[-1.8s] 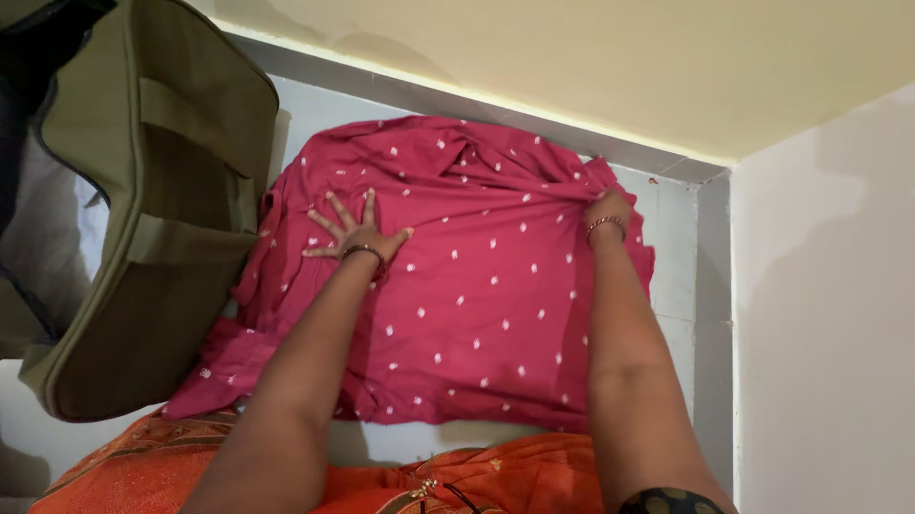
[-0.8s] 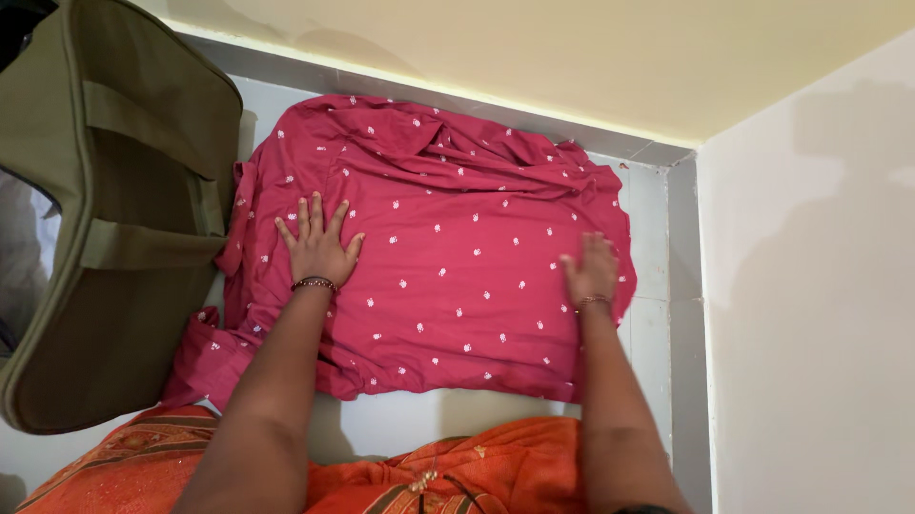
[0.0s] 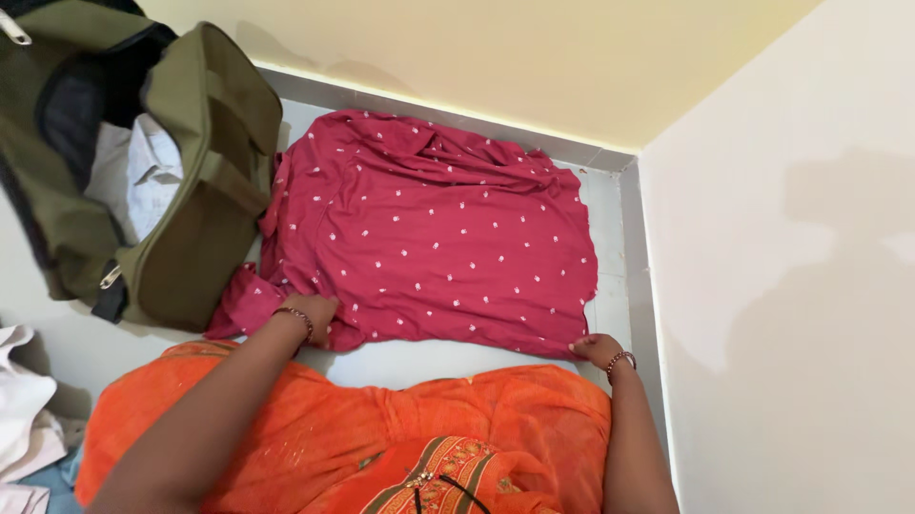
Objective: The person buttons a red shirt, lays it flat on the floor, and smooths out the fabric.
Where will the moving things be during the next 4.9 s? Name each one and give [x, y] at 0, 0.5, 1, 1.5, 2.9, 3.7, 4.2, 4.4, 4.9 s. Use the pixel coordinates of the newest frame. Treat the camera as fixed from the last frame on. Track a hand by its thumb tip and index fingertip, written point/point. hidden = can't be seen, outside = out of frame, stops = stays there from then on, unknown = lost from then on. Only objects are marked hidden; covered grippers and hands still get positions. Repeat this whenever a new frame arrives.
red shirt with white print: [426, 237] [427, 238] [428, 243] [431, 244] [427, 251] [433, 256] stops
left hand: [322, 344]/[326, 316] [340, 356]/[338, 346] [343, 342]/[332, 342] [277, 325]/[263, 318] [360, 313]/[356, 303] [400, 354]/[421, 323] [414, 336]/[407, 278] [410, 344]/[406, 273] [410, 348]/[405, 275]
right hand: [566, 347]/[577, 344] [565, 345]/[573, 351] [606, 348]/[610, 351] [531, 337]/[535, 333] [528, 334]/[533, 328] [521, 317]/[514, 307] [514, 276]/[521, 255] [464, 289]/[459, 263] [603, 228]/[613, 224]

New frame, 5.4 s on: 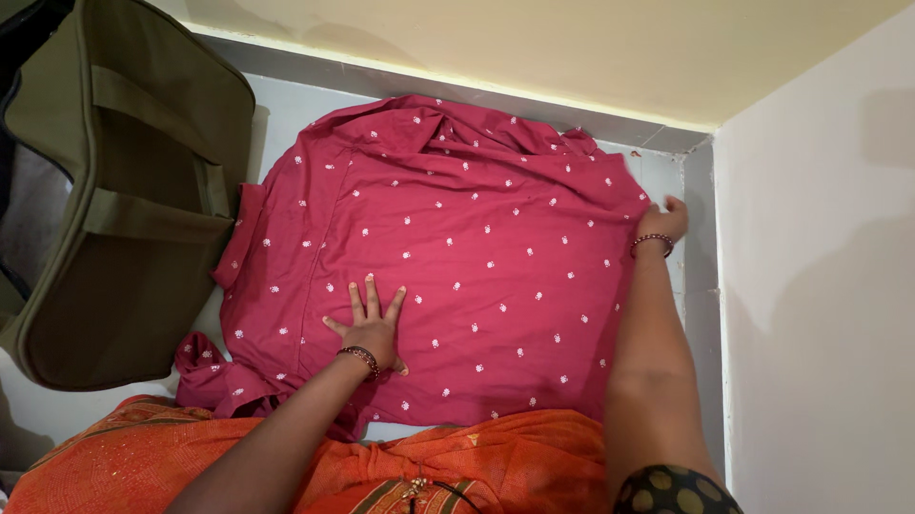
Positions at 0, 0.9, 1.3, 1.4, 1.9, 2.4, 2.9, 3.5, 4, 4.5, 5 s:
left hand: [405, 380]/[403, 287] [406, 375]/[402, 284] [406, 323]/[389, 273] [387, 282]/[366, 252] [268, 209]/[258, 191] [209, 177]/[222, 169] [301, 198]/[279, 174] [385, 224]/[371, 187] [385, 216]/[371, 181] stops
right hand: [653, 200]/[665, 196] [428, 240]/[420, 216] [445, 244]/[446, 211] [464, 249]/[468, 216] [513, 244]/[527, 215] [515, 244]/[530, 217] [516, 245]/[530, 218] [517, 244]/[531, 218] [516, 230]/[534, 204] [451, 252]/[463, 213] [554, 265]/[573, 236]

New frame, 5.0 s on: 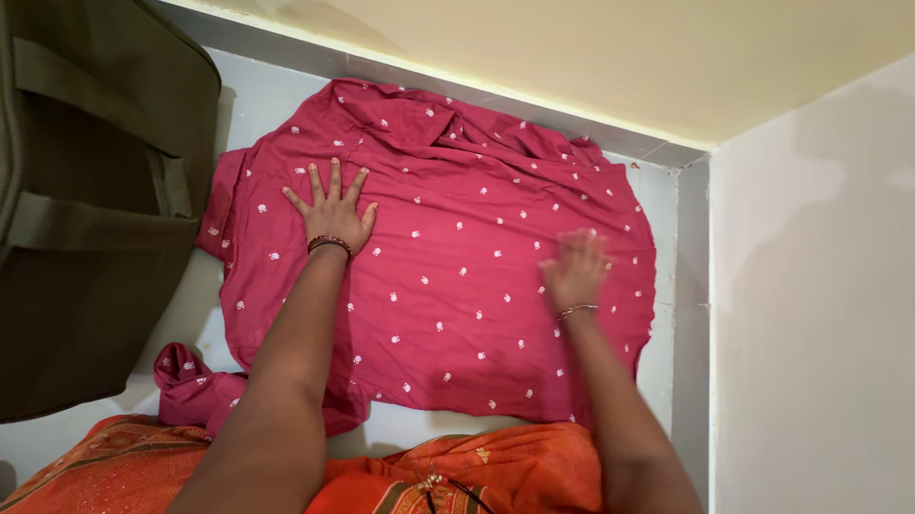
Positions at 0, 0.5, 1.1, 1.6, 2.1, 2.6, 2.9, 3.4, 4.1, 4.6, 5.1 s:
red shirt with white print: [433, 257] [432, 257] [434, 258] [435, 257] [434, 257] [433, 254] [433, 256] [429, 254] [439, 267] [442, 271] [437, 285]
left hand: [374, 209]/[362, 170] [397, 237]/[379, 200] [368, 263]/[350, 228] [394, 287]/[390, 250] [393, 288]/[389, 250] [391, 286]/[389, 248] [390, 286]/[389, 249] [383, 293]/[380, 257] [241, 423]/[247, 382] [193, 400]/[217, 371] [140, 444]/[161, 434]
right hand: [545, 266]/[566, 237] [485, 279]/[492, 244] [482, 276]/[488, 243] [402, 299]/[412, 255] [581, 285]/[610, 261] [421, 322]/[420, 277] [499, 336]/[506, 290] [612, 353]/[633, 332] [602, 400]/[617, 397] [614, 403]/[614, 407] [647, 409]/[658, 384]

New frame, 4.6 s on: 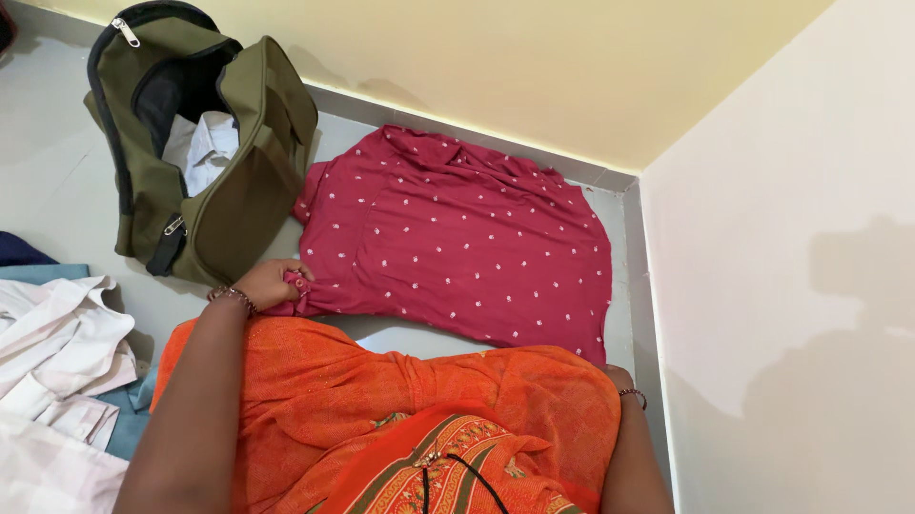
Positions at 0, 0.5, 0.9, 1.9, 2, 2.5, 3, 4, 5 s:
left hand: [297, 298]/[311, 285] [277, 298]/[285, 301] [309, 241]/[317, 236] [306, 262]/[301, 254] [302, 255]/[300, 248] [311, 271]/[297, 262] [310, 280]/[295, 278] [344, 242]/[331, 242] [287, 301]/[268, 285]
right hand: [588, 361]/[591, 371] [610, 358]/[619, 341] [612, 324]/[605, 317] [585, 317]/[602, 312] [588, 316]/[602, 315] [586, 321]/[597, 326] [584, 310]/[596, 320] [587, 294]/[611, 278] [594, 333]/[608, 314]

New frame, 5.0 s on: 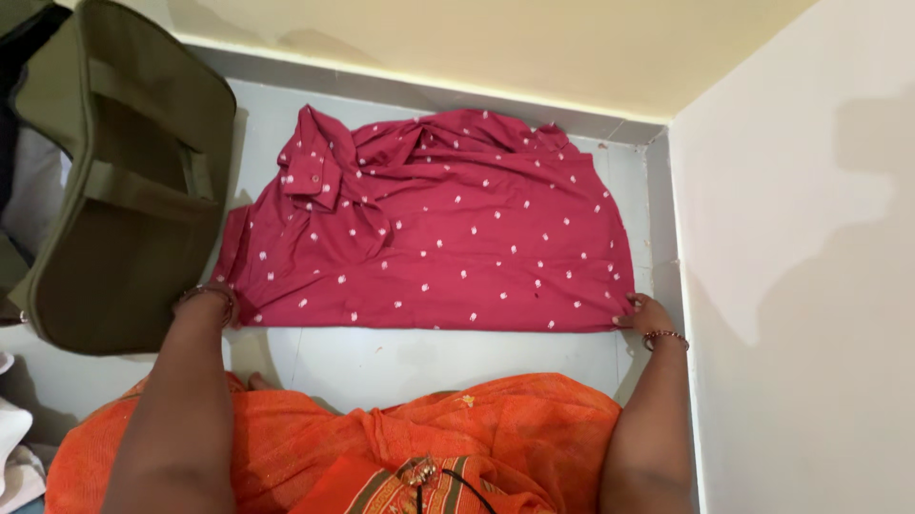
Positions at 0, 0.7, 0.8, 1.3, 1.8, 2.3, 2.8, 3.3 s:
left hand: [244, 323]/[220, 304] [245, 323]/[235, 308] [245, 327]/[237, 317] [273, 317]/[269, 301] [391, 324]/[382, 300] [407, 348]/[414, 299] [396, 258]/[401, 247] [381, 253]/[379, 249]
right hand: [611, 322]/[627, 295] [615, 328]/[629, 306] [623, 320]/[636, 301] [536, 320]/[529, 318] [617, 282]/[621, 276] [608, 256]/[613, 259] [602, 266]/[614, 250] [603, 260]/[609, 246]

